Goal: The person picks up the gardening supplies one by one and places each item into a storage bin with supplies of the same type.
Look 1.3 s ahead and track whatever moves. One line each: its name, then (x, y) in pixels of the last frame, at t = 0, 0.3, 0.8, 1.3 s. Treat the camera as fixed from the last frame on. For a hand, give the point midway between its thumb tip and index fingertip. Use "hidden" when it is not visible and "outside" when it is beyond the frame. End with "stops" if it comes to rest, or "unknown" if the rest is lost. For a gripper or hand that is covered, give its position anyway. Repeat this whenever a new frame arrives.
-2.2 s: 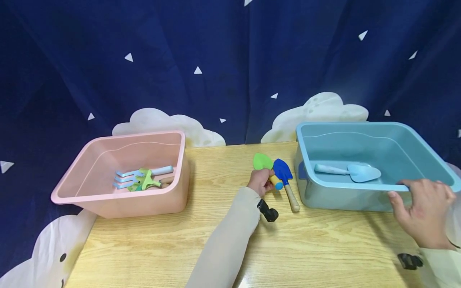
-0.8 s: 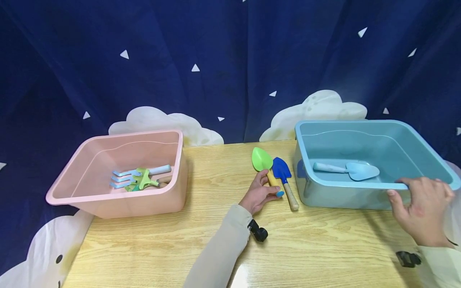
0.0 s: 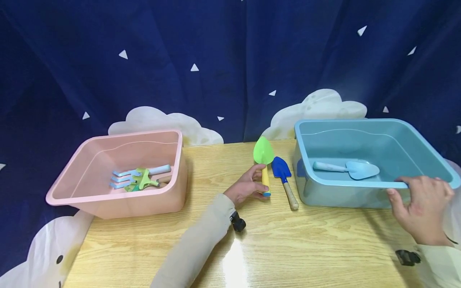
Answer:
green trowel with yellow handle: (264, 164) (263, 158) (262, 148) (275, 129)
left hand: (269, 176) (262, 170) (259, 161) (269, 144)

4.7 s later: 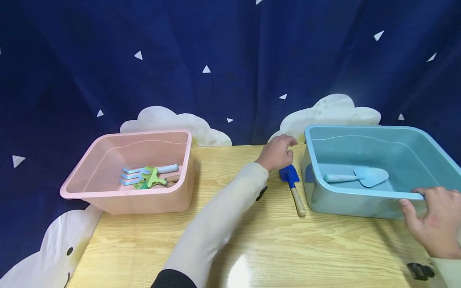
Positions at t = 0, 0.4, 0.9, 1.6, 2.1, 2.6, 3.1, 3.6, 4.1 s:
left hand: (295, 147) (289, 165) (292, 182) (297, 198) (292, 199) (293, 195) (295, 190) (293, 188) (292, 188)

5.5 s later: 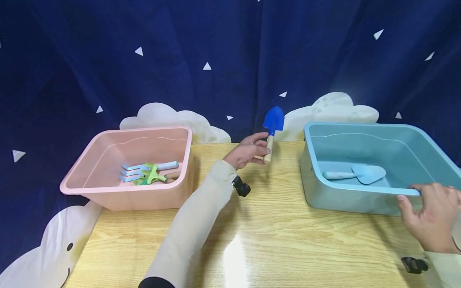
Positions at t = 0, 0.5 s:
dark blue trowel with wooden handle: (272, 134) (281, 116)
left hand: (271, 142) (280, 127)

